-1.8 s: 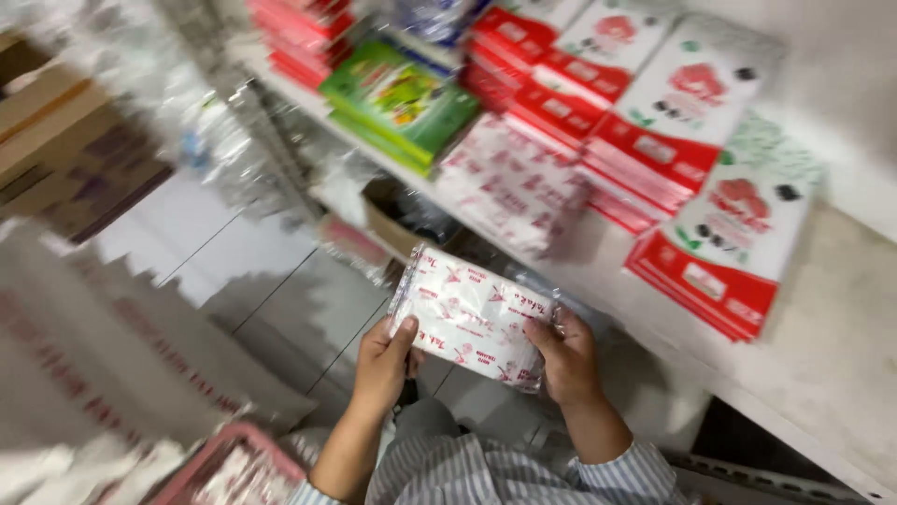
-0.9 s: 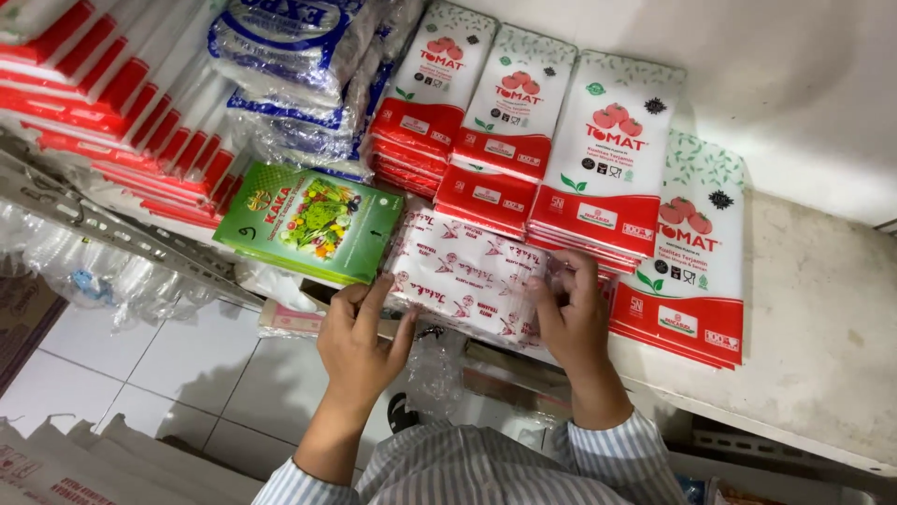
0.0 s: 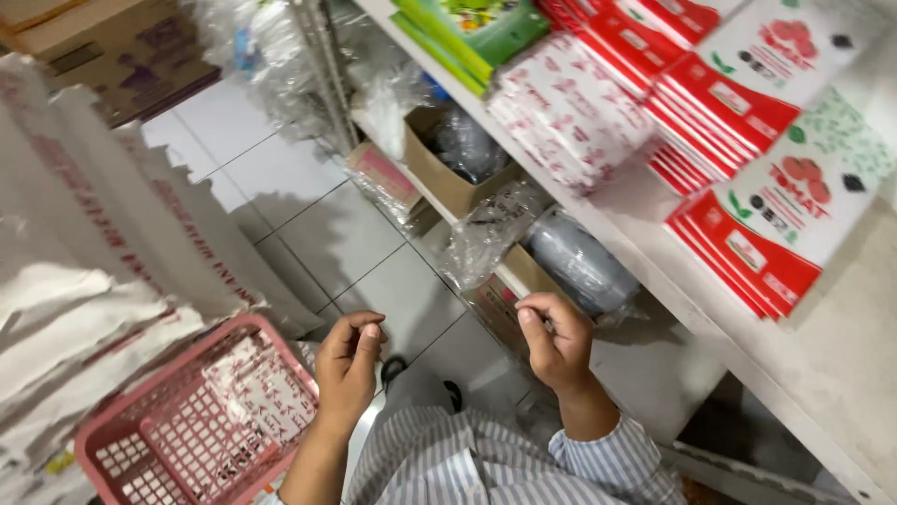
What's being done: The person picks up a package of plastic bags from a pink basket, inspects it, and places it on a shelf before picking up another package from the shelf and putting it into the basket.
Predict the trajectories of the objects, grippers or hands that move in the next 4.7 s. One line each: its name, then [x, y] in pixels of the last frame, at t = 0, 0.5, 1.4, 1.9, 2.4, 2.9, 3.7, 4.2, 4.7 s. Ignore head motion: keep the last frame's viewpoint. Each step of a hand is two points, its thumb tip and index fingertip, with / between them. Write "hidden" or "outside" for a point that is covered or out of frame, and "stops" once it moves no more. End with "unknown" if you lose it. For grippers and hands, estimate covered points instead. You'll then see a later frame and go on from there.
white plastic bag pack with red print: [269, 393] [269, 393] [265, 376] [179, 437] outside outside outside outside [189, 500]
left hand: [376, 326]/[382, 319] [272, 439]/[273, 417] outside outside/[81, 502] [42, 492]/[78, 452] [62, 475]/[101, 418] outside/[107, 478] outside/[59, 475] outside/[223, 423]
right hand: [528, 310]/[524, 307] [334, 369]/[333, 363] [269, 390]/[299, 361] [194, 411]/[200, 389] outside outside/[81, 455] [117, 464]/[96, 435] [77, 499]/[68, 455] [199, 425]/[214, 365]

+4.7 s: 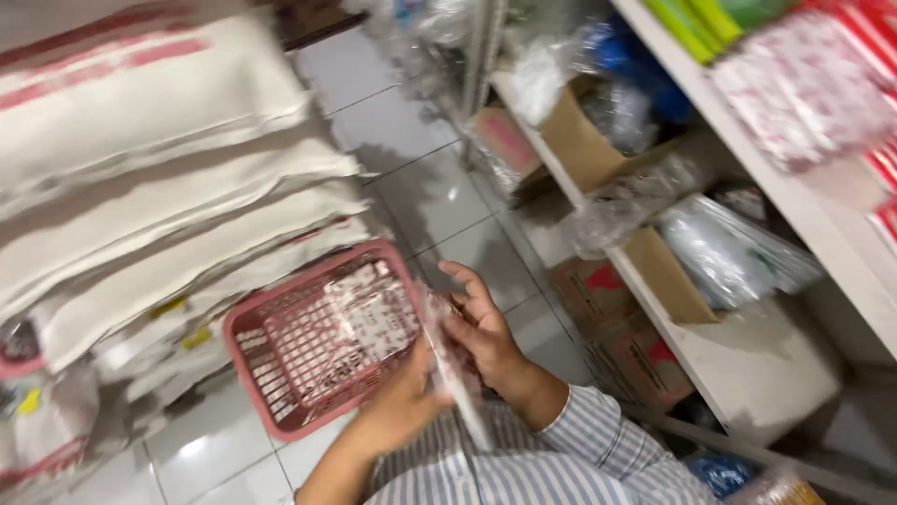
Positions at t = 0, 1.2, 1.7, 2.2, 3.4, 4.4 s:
white plastic bag pack with red print: [451, 365] [759, 161] [781, 84] [806, 76] stops
left hand: [456, 381]/[444, 319] [721, 141]/[710, 170] [744, 94]/[713, 109] [727, 112]/[694, 126] [348, 350]/[357, 351] [251, 429]/[270, 428]
right hand: [445, 310]/[443, 266] [820, 225]/[819, 201] [804, 147]/[828, 121] [831, 165]/[864, 137] [457, 309]/[448, 296] [360, 318]/[364, 301]

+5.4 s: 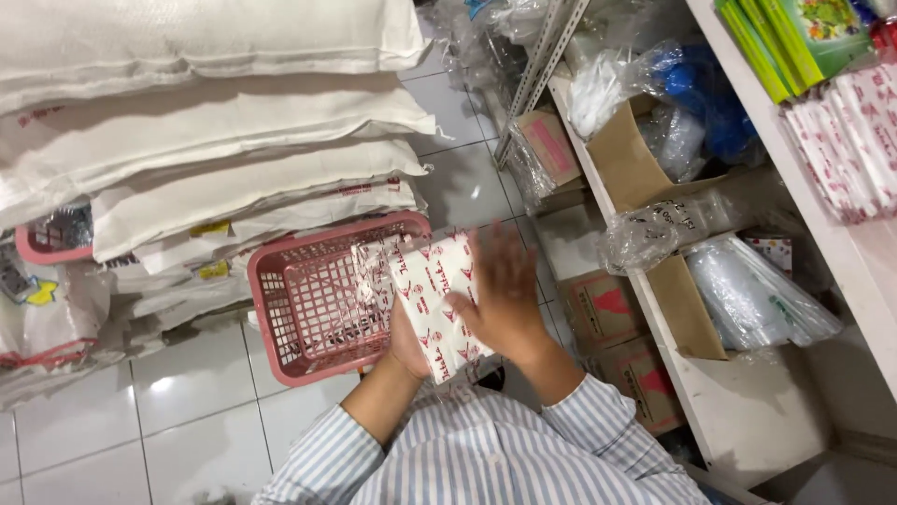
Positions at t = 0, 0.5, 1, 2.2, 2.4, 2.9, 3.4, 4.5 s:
white plastic bag pack with red print: [446, 304] [459, 281] [548, 303] [657, 293] [681, 262] [824, 193] [803, 192] [849, 151]
left hand: [417, 269]/[467, 261] [425, 274]/[467, 256] [591, 347]/[585, 274] [665, 272]/[658, 265] [678, 217]/[686, 222] [879, 108]/outside [854, 146]/[875, 93] [568, 321]/[555, 287]
right hand: [441, 303]/[468, 237] [462, 323]/[493, 239] [613, 289]/[537, 251] [664, 319]/[708, 246] [743, 278]/[784, 241] outside outside [669, 327]/[677, 306]

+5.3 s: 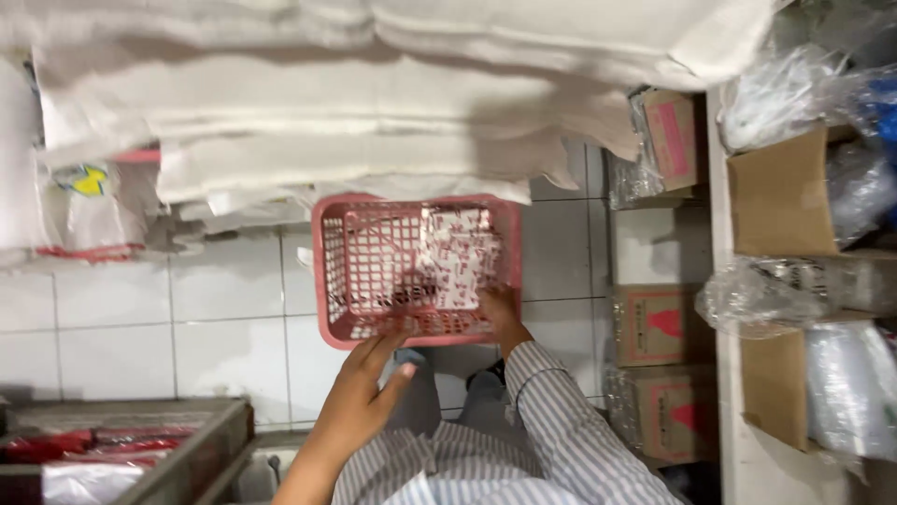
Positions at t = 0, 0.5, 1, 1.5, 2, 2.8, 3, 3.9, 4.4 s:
white plastic bag pack with red print: [462, 267] [465, 254] [418, 326] [443, 412] [395, 375] [501, 330] [609, 369] outside outside
left hand: [409, 368]/[400, 331] [357, 349]/[353, 324] [389, 274]/[430, 273] [410, 288]/[498, 308] [358, 284]/[435, 284] [515, 395]/[522, 306] [629, 497]/[657, 389] [821, 427]/[839, 347] outside
right hand: [476, 288]/[486, 281] [457, 269]/[476, 254] [451, 293]/[453, 259] [426, 408]/[440, 364] [394, 356]/[423, 277] [507, 349]/[485, 265] [610, 350]/[536, 288] outside/[867, 383] outside

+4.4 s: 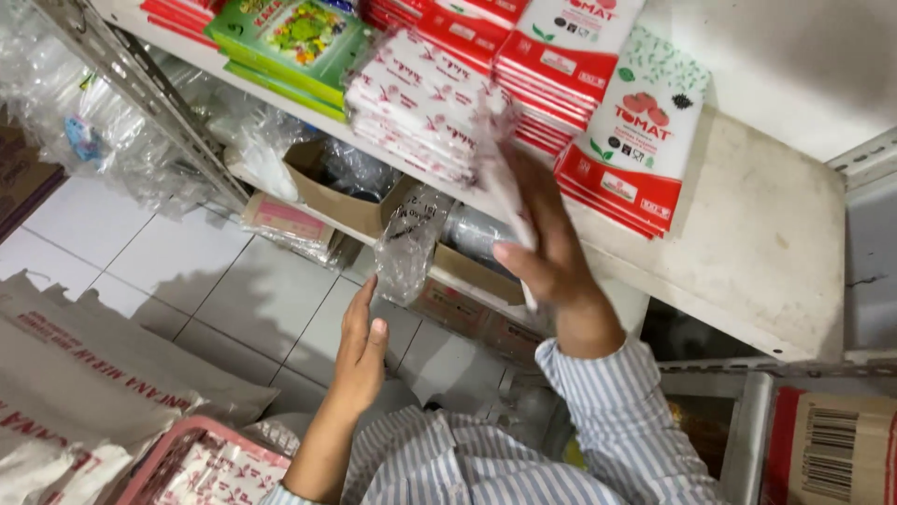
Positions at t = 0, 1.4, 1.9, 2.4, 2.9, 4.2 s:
white plastic bag pack with red print: [505, 189] [463, 94] stops
white plastic bag pack with red print: [224, 474] [224, 474] [224, 474] [224, 474] [247, 442] outside
left hand: [382, 320]/[371, 280] [339, 363]/[340, 334] [251, 491]/[254, 456] outside outside outside
right hand: [495, 251]/[501, 156] [414, 341]/[397, 320] [312, 441]/[303, 425] [293, 451]/[302, 423] [309, 442]/[303, 405] outside/[211, 482]

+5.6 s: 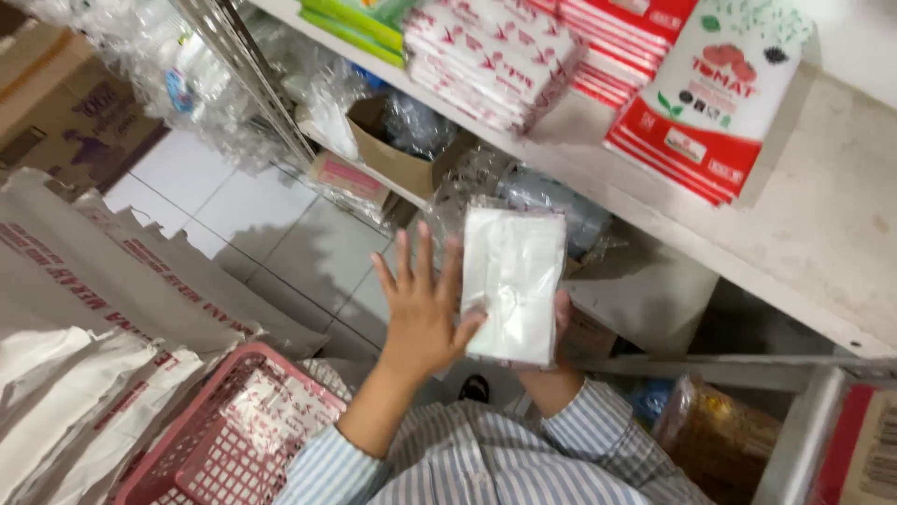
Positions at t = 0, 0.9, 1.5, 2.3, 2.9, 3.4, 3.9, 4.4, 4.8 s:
white plastic bag pack with red print: [513, 285] [473, 136] [498, 75] [491, 61] [491, 61] [491, 61] hidden hidden hidden
white plastic bag pack with red print: [278, 414] [278, 414] [278, 414] [278, 414] [278, 414] [278, 414] [278, 414] [305, 372] [298, 373]
left hand: [492, 308]/[459, 239] [441, 107]/[458, 93] [437, 57]/[427, 72] [393, 19]/[381, 31] [327, 254]/[337, 264] [183, 464]/[199, 463] outside outside outside
right hand: [560, 281]/[499, 245] [499, 177]/[528, 132] [587, 58]/[606, 31] [612, 30]/[605, 41] [511, 190]/[505, 206] [327, 305]/[333, 315] [307, 393]/[306, 389] [329, 398]/[335, 384] [340, 386]/[343, 375]

